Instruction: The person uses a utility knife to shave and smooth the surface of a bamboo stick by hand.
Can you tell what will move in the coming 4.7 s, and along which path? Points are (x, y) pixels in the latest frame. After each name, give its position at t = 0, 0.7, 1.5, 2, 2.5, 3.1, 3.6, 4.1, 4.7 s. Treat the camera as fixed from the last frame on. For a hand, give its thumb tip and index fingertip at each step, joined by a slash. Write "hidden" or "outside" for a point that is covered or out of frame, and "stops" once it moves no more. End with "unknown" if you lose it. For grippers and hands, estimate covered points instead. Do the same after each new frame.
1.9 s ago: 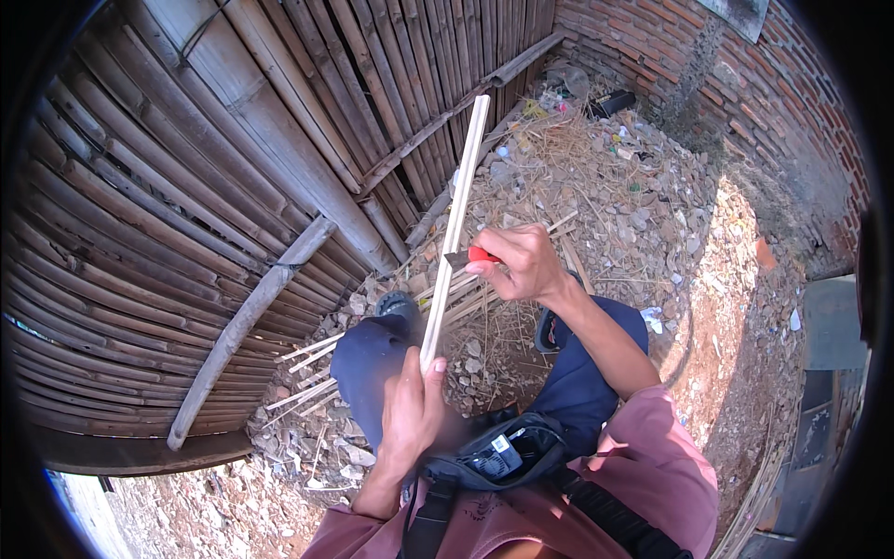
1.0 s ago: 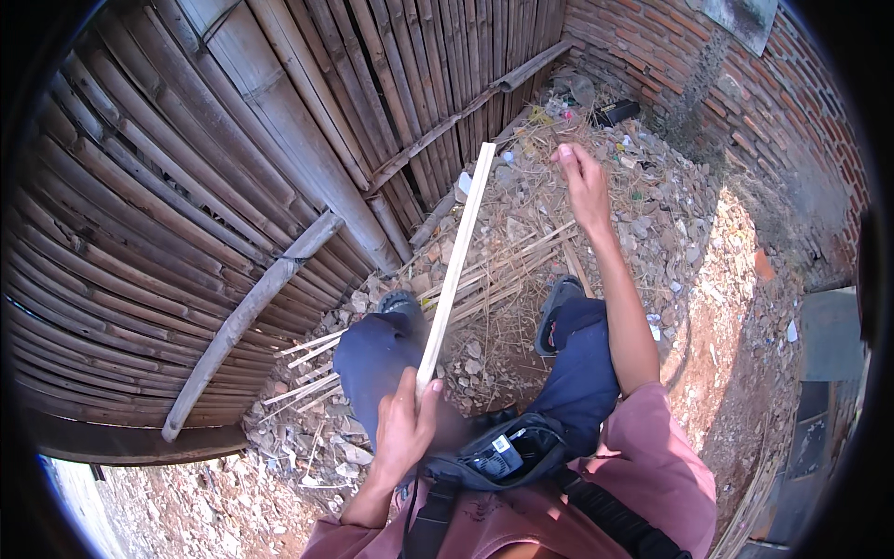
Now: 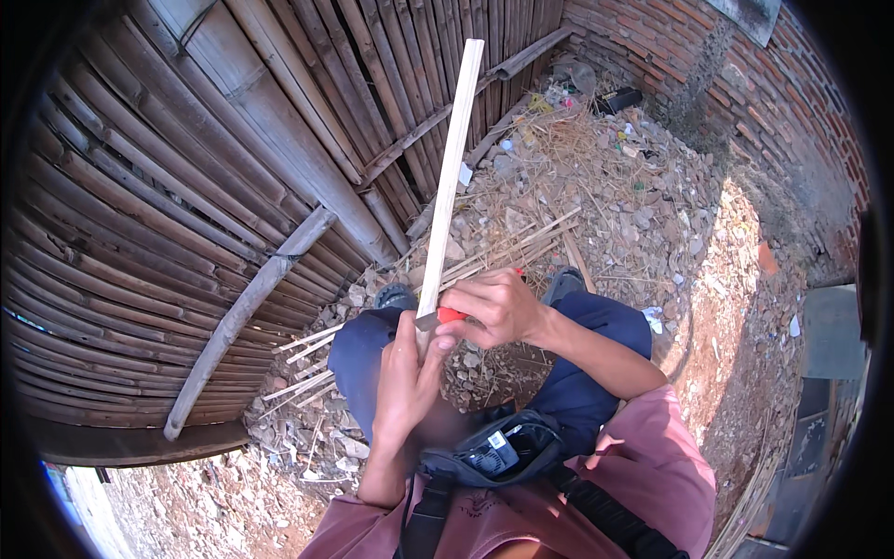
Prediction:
pale flat bamboo stick: (443, 212) (449, 215) (447, 218) (444, 219) (450, 226) (462, 247) (481, 288) (442, 242) (431, 215)
red utility knife: (454, 314) (468, 286) (471, 280) (461, 297) (472, 274) (506, 219) (546, 146) (510, 215) (454, 309)
left hand: (446, 329)/(433, 329) (445, 331)/(432, 336) (446, 336)/(430, 342) (446, 335)/(429, 342) (447, 343)/(428, 351) (449, 361)/(433, 365) (450, 391)/(431, 396) (435, 354)/(416, 359) (439, 330)/(423, 337)
right hand: (438, 329)/(450, 309) (449, 300)/(468, 282) (454, 293)/(472, 278) (447, 311)/(464, 293) (452, 292)/(472, 278) (486, 226)/(500, 224) (532, 142)/(532, 156) (493, 223)/(504, 215) (438, 325)/(452, 305)

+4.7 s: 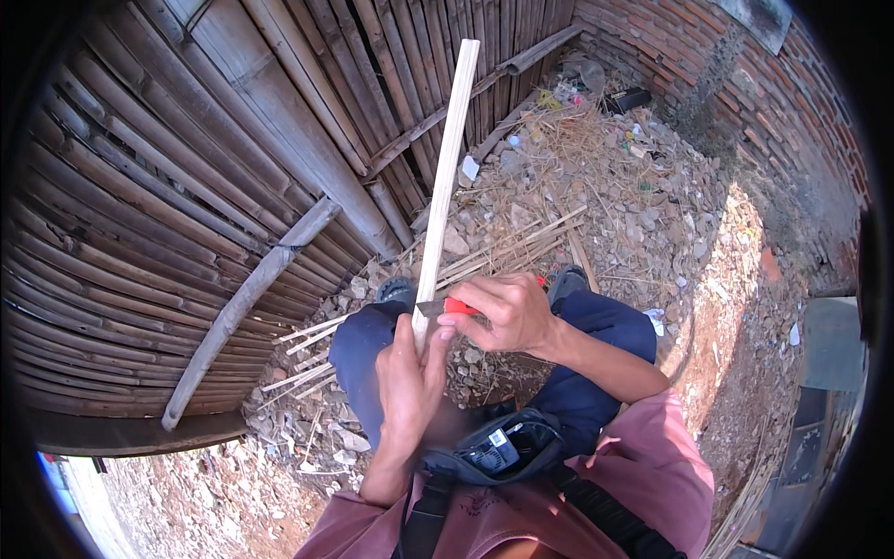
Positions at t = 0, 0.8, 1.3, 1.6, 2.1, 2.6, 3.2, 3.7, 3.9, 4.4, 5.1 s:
pale flat bamboo stick: (439, 210) (442, 213) (442, 218) (456, 236) (436, 220) (438, 223) (435, 226) (439, 229) (461, 258) (446, 242) (450, 240)
red utility knife: (460, 306) (467, 286) (472, 278) (513, 223) (462, 298) (463, 293) (461, 292) (466, 281) (525, 200) (480, 267) (478, 267)
left hand: (443, 327)/(427, 334) (434, 325)/(422, 341) (435, 330)/(420, 345) (443, 345)/(426, 358) (436, 333)/(422, 347) (430, 333)/(420, 346) (426, 334)/(417, 352) (430, 341)/(420, 355) (443, 363)/(429, 375) (435, 352)/(428, 362) (439, 355)/(431, 362)
right hand: (442, 321)/(457, 301) (448, 298)/(466, 284) (454, 283)/(472, 270) (489, 226)/(506, 226) (444, 313)/(462, 295) (446, 309)/(464, 290) (445, 306)/(463, 289) (452, 284)/(469, 270) (503, 202)/(515, 205) (461, 280)/(476, 267) (459, 274)/(479, 263)

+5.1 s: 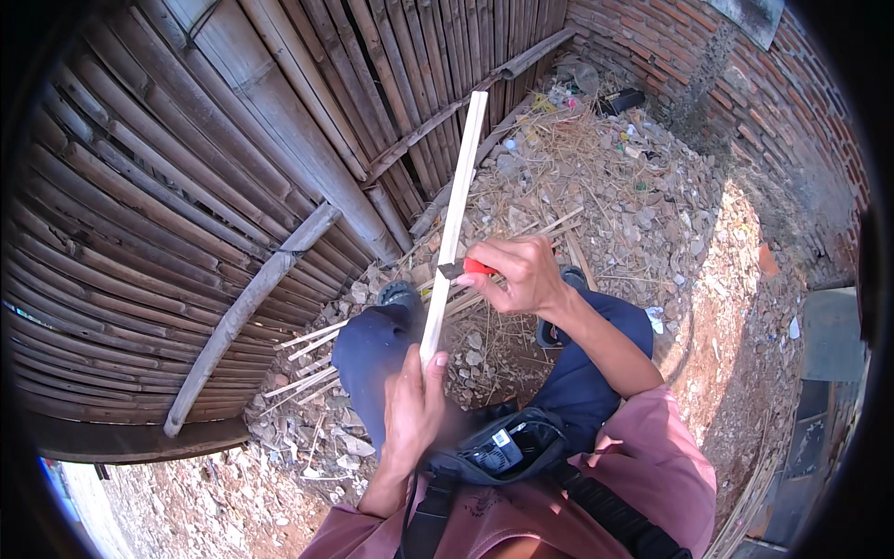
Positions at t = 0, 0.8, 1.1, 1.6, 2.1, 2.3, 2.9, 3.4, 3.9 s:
pale flat bamboo stick: (450, 240) (458, 266) (451, 276) (421, 261) (506, 250) (514, 249) (525, 247) (492, 221) (458, 215)
red utility knife: (478, 266) (512, 198) (515, 172) (568, 194) (566, 182) (583, 179) (598, 180) (565, 188) (485, 251)
left hand: (441, 353)/(434, 362) (441, 376)/(431, 386) (439, 388)/(430, 397) (414, 369)/(419, 386) (465, 316)/(463, 358) (484, 298)/(492, 325) (504, 316)/(518, 301) (484, 290)/(480, 272) (464, 263)/(458, 248)
right hand: (460, 273)/(478, 262) (487, 203)/(503, 203) (499, 161)/(507, 164) (545, 141)/(532, 138) (553, 167)/(531, 162) (565, 161)/(553, 159) (578, 157)/(570, 142) (568, 157)/(534, 150) (473, 262)/(480, 247)

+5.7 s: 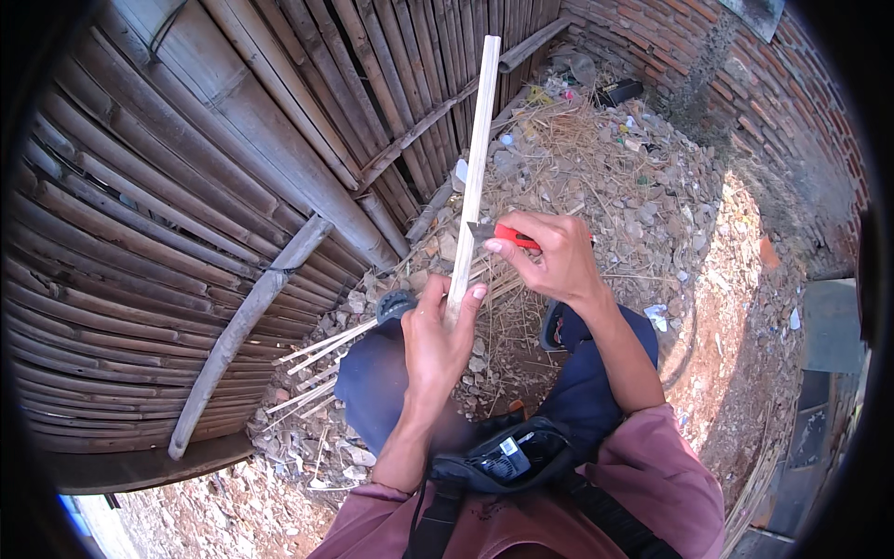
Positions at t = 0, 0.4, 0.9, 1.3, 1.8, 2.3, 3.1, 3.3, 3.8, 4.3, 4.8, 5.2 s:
pale flat bamboo stick: (469, 217) (462, 229) (465, 234) (464, 236) (461, 235) (458, 233) (461, 222) stops
red utility knife: (511, 236) (491, 271) (495, 263) (494, 272) (483, 285) (481, 284) (486, 274) (485, 272) (487, 273) (487, 274) (487, 276) (486, 281)
left hand: (477, 290)/(458, 296) (480, 291)/(462, 275) (476, 296)/(462, 263) (471, 306)/(458, 261) (468, 304)/(454, 262) (465, 300)/(450, 262) (465, 285)/(450, 273) (464, 282)/(450, 277) (466, 281)/(451, 273) (467, 283)/(450, 270) (467, 284)/(450, 267) (469, 290)/(450, 262)
right hand: (491, 249)/(502, 233) (477, 288)/(483, 267) (479, 275)/(492, 258) (476, 285)/(489, 267) (470, 300)/(477, 282) (468, 298)/(476, 283) (470, 284)/(484, 272) (470, 281)/(483, 269) (478, 281)/(481, 268) (476, 282)/(481, 269) (477, 286)/(480, 272) (475, 292)/(479, 278)

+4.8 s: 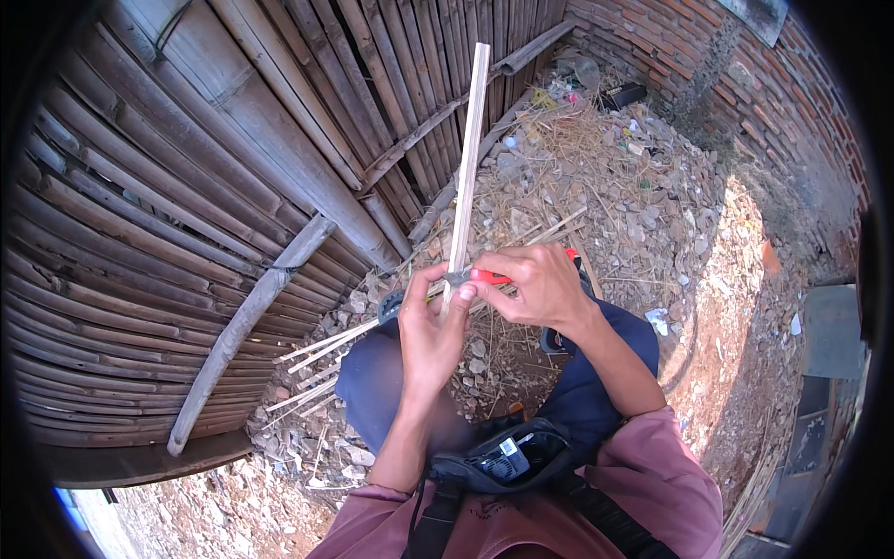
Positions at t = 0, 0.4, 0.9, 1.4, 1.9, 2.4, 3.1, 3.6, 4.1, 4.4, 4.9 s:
pale flat bamboo stick: (461, 224) (461, 226) (459, 225) (458, 224) (457, 223) (456, 222) (458, 218) (459, 219) (471, 256) (475, 237) (464, 243)
red utility knife: (489, 277) (488, 282) (485, 282) (485, 281) (484, 280) (485, 276) (488, 266) (518, 230) (501, 248) (499, 255) (482, 284)
left hand: (469, 285)/(453, 267) (470, 290)/(452, 263) (468, 290)/(452, 267) (467, 288)/(450, 268) (465, 285)/(449, 269) (462, 283)/(449, 277) (460, 277)/(448, 285) (470, 286)/(454, 281) (463, 287)/(483, 271) (453, 285)/(476, 271) (480, 318)/(456, 260)
right hand: (479, 287)/(482, 273) (477, 293)/(481, 279) (473, 293)/(479, 279) (472, 290)/(481, 279) (468, 290)/(480, 276) (468, 287)/(480, 271) (470, 274)/(483, 261) (494, 237)/(506, 226) (485, 260)/(492, 244) (481, 267)/(488, 251) (467, 299)/(478, 281)

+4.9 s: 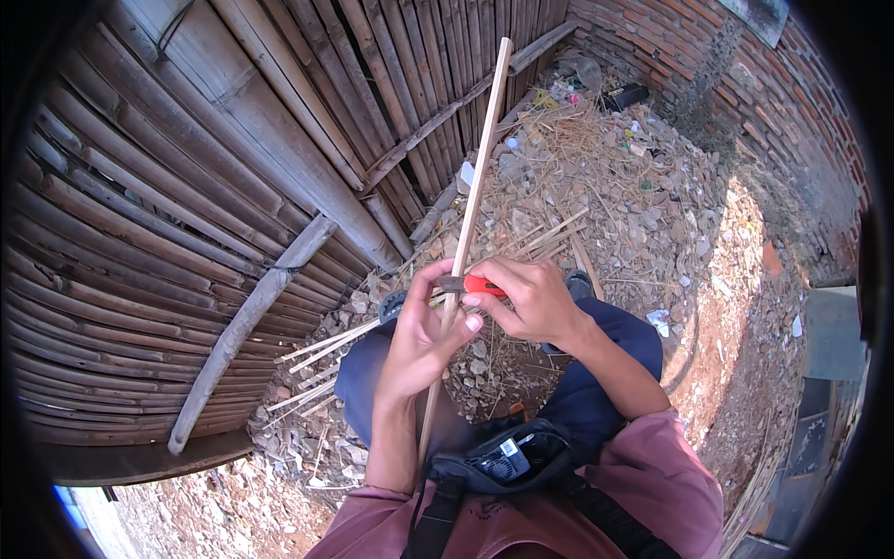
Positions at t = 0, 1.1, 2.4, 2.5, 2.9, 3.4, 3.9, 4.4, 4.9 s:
red utility knife: (482, 285) (479, 294) (494, 267) (495, 267) (499, 260) (487, 279) (502, 260) (480, 288) (482, 286)
left hand: (480, 319)/(456, 261) (464, 303)/(456, 254) (457, 311)/(452, 264) (457, 313)/(453, 261) (457, 318)/(457, 265) (453, 305)/(455, 264) (445, 294)/(461, 266) (454, 298)/(456, 262) (447, 292)/(450, 258)
right hand: (468, 300)/(478, 282) (469, 310)/(473, 291) (478, 281)/(487, 266) (479, 280)/(488, 266) (484, 272)/(493, 258) (475, 291)/(482, 275) (485, 273)/(493, 259) (469, 302)/(475, 285) (468, 301)/(476, 284)

